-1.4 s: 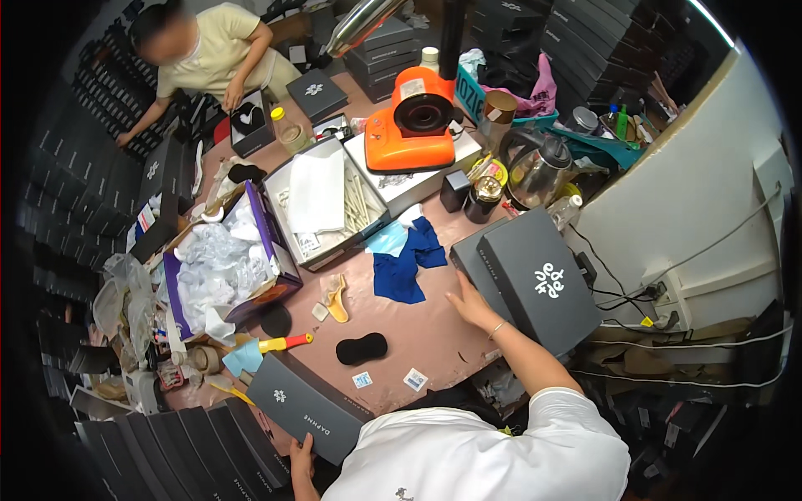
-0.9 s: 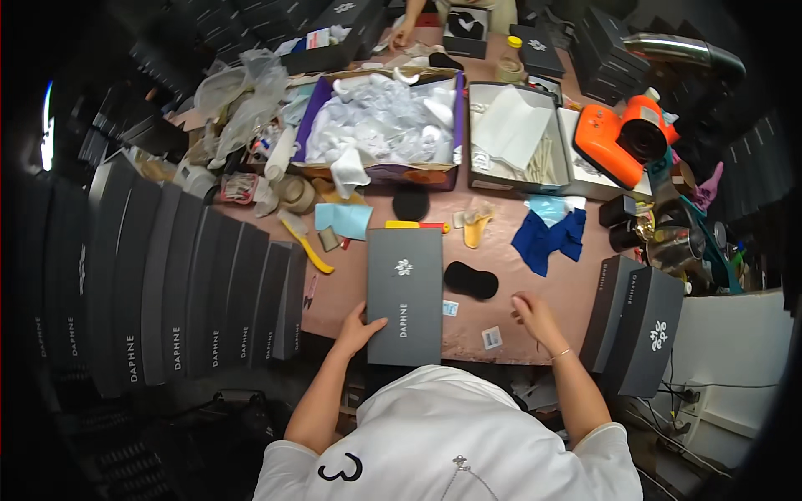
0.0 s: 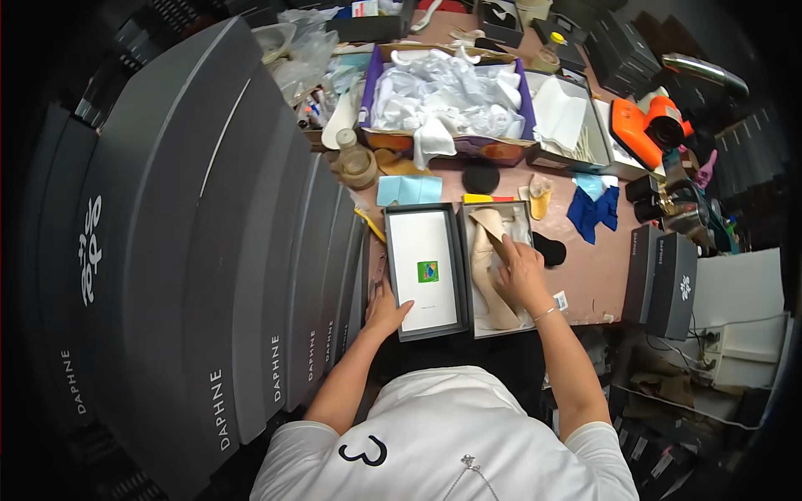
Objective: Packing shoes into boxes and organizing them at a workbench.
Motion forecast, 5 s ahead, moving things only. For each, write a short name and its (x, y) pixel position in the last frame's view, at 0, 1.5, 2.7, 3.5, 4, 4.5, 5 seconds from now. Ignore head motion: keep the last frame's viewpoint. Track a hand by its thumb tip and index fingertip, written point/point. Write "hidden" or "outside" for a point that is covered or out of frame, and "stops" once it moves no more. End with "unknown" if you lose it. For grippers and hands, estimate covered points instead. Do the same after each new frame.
gray DAPHNE shoebox lid: (425, 271) (419, 250) stops
beige high-heeled shoe: (489, 271) (452, 291) (445, 256) (444, 285) (459, 292) (452, 313) (438, 315)
beige high-heeled shoe: hidden (481, 258) (493, 282) (511, 300) (513, 302) (489, 242) (488, 265)
left hand: (405, 298)/(383, 272) (428, 267)/(466, 276) (445, 261)/(419, 241) (452, 279)/(466, 307) (462, 283)/(472, 322) (455, 306)/(464, 315) (445, 278)/(456, 271)
right hand: (501, 267)/(506, 238) (476, 295)/(495, 253) (492, 273)/(506, 226) (501, 309)/(488, 319) (510, 300)/(487, 323) (495, 267)/(495, 244) (526, 191)/(545, 185)

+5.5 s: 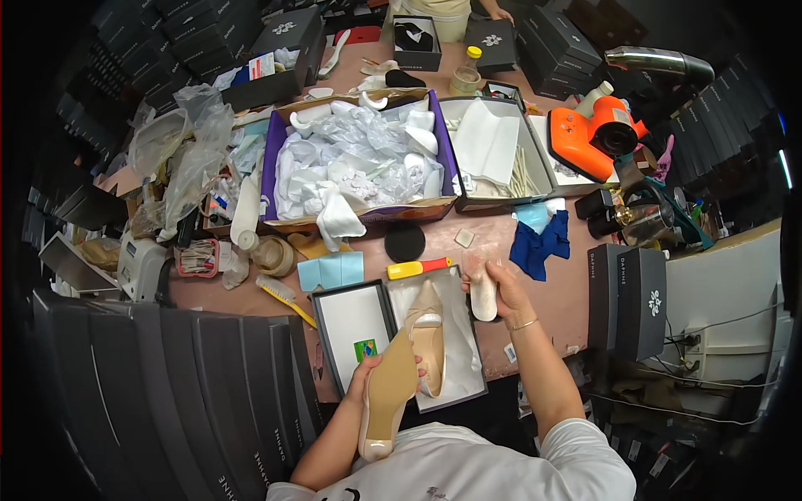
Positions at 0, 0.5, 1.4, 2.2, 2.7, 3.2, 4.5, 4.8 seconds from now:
beige high-heeled shoe: (388, 392) (364, 390) (368, 399) (381, 407) (381, 418) (380, 406) (351, 380) (372, 335)
small beige cleaning cloth: (481, 288) (300, 261) (370, 241) (369, 423) (378, 412) (412, 398) (446, 354) (427, 395)
clear plastic bottle: (267, 253) (267, 253) (329, 228) (269, 252) stops
left hand: (376, 355)/(407, 345) (331, 358)/(363, 343) (329, 366)/(364, 350) (362, 365)/(389, 353) (381, 370)/(410, 364) (375, 371)/(406, 363) (346, 347)/(365, 327) (353, 333)/(362, 326)
right hand: (485, 263)/(469, 260) (312, 272)/(293, 253) (366, 220)/(376, 203) (393, 401)/(380, 395) (388, 420)/(384, 417) (408, 422)/(407, 422) (427, 361)/(435, 354) (428, 395)/(431, 386)

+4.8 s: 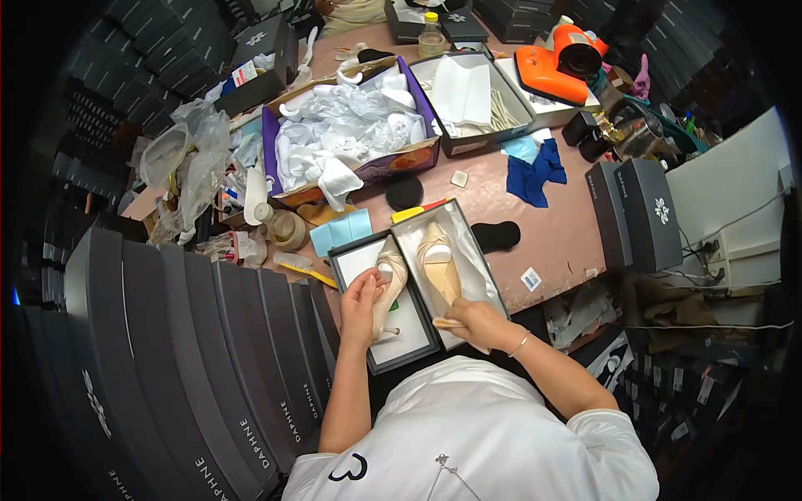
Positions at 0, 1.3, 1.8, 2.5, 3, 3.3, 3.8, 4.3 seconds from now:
beige high-heeled shoe: (442, 274) (409, 362) (402, 355) (408, 361) (398, 308) (407, 295) (397, 305) (411, 297)
small beige cleaning cloth: (446, 323) (388, 359) (415, 367) (412, 305) (448, 153) (437, 176) (437, 176) (431, 191)
left hand: (367, 277)/(376, 272) (386, 323)/(421, 317) (374, 318)/(413, 315) (381, 313)/(420, 314) (361, 266)/(411, 259) (360, 275)/(382, 260) (348, 281)/(388, 255) (364, 268)/(413, 254)
right hand: (449, 326)/(452, 319) (410, 339)/(410, 334) (428, 367)/(426, 363) (411, 337)/(409, 327) (435, 229)/(438, 199) (420, 336)/(408, 319) (449, 235)/(451, 233) (442, 207)/(427, 186)

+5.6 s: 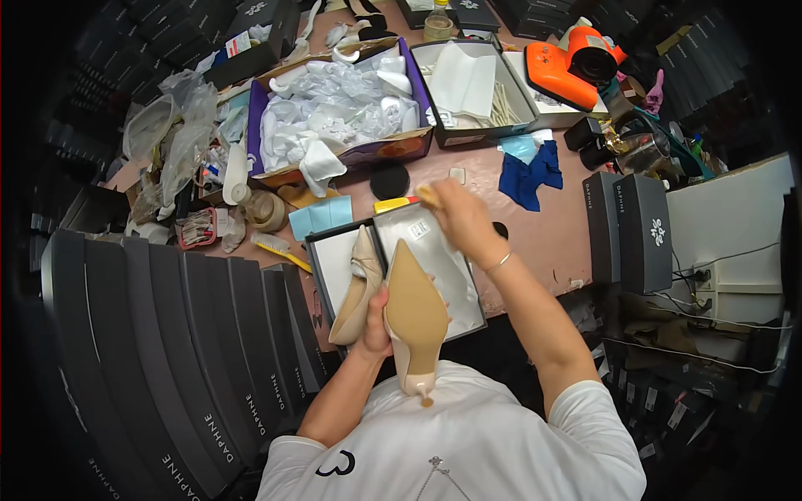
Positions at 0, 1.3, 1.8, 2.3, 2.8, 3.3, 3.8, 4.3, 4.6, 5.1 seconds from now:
beige high-heeled shoe: (357, 288) hidden (358, 278) (364, 311) (355, 307) (375, 280) (369, 286) (370, 296) (365, 267) (378, 259)
beige high-heeled shoe: (415, 317) (380, 295) (425, 286) (416, 290) (433, 278) (433, 261) (428, 282) (420, 288) (526, 242) (545, 243)
small beige cleaning cloth: (429, 195) (442, 160) stops
white translucent shoe bag: (447, 276) (447, 276) (447, 276) (447, 276) (447, 276) (447, 276) (447, 276) (447, 276) (447, 276) (452, 254)
left hand: (370, 279)/(422, 276) (331, 250)/(381, 243) (373, 316)/(351, 286) (353, 328)/(385, 305) (360, 324)/(362, 300) (381, 302)/(365, 288) (365, 331)/(363, 297) (370, 330)/(366, 302) (375, 301)/(358, 274) (436, 238)/(442, 244)
right hand: (429, 217)/(432, 192) (415, 320)/(385, 326) (457, 291)/(417, 299) (444, 317)/(409, 312) (446, 323)/(439, 299) (437, 278)/(443, 261) (438, 313)/(440, 281) (435, 311)/(434, 284) (536, 258)/(525, 249) (483, 303)/(492, 264)

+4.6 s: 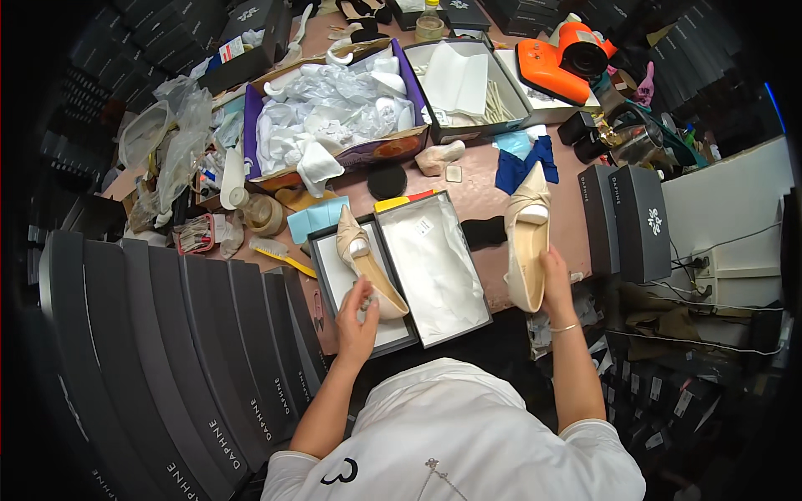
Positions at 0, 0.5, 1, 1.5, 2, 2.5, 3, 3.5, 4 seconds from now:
beige high-heeled shoe: (528, 238) (546, 239) (546, 239) (546, 239) (564, 256) (528, 288) (537, 284) (582, 252) (569, 232)
white translucent shoe bag: (437, 271) (465, 247) (455, 306) (472, 299) (500, 210) (502, 250) (547, 306) (581, 261) (571, 241)
left hand: (377, 301)/(360, 274) (438, 235)/(443, 242) (433, 308)/(423, 285) (410, 300)/(408, 282) (445, 186)/(438, 182) (432, 290)/(433, 279) (473, 360)/(501, 347) (489, 293)/(487, 273) (364, 260)/(369, 258)
right hand: (538, 254)/(526, 245) (487, 300)/(495, 261) (460, 243)/(448, 258) (476, 247)/(460, 255) (558, 293)/(563, 266) (514, 327)/(520, 299) (522, 315)/(514, 282) (546, 244)/(553, 229) (488, 299)/(483, 284)

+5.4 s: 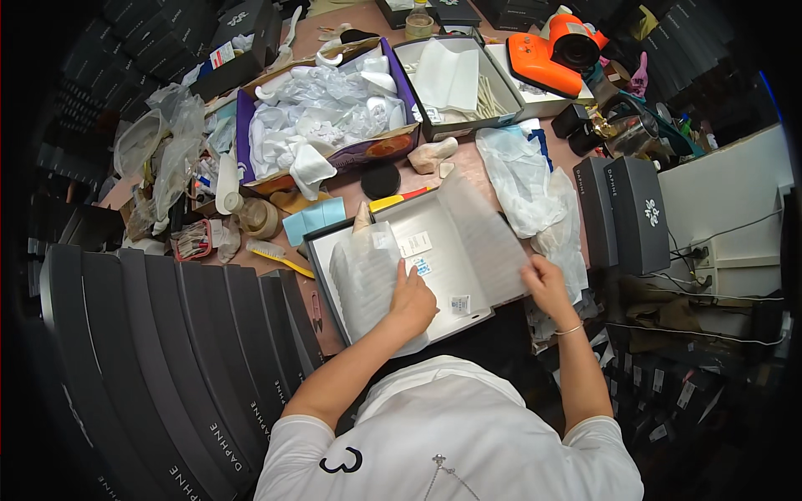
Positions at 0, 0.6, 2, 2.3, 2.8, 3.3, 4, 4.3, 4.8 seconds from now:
beige high-heeled shoe: (363, 225) (363, 225) (363, 225) (363, 225) (363, 225) (308, 273) (535, 297) (457, 276) (467, 289)
white translucent shoe bag: (518, 179) (518, 179) (513, 169) (450, 293) (396, 346) (417, 313) (390, 262) (405, 238) (430, 284)
white ribbed foam sheet: (432, 261) (449, 259) (440, 271) (438, 260) stops
left hand: (431, 311)/(420, 289) (426, 306)/(416, 277) (435, 300)/(420, 265) (444, 292)/(423, 256) (374, 360)/(375, 342) (383, 364)/(382, 355) (356, 209)/(349, 194) (431, 282)/(433, 268) (429, 321)/(447, 296)
right hand: (523, 269)/(527, 274) (464, 261)/(469, 235) (513, 189)/(520, 193) (464, 216)/(454, 223) (401, 284)/(405, 269) (339, 312)/(335, 289) (602, 405)/(570, 327) (491, 321)/(469, 282) (502, 323)/(472, 291)

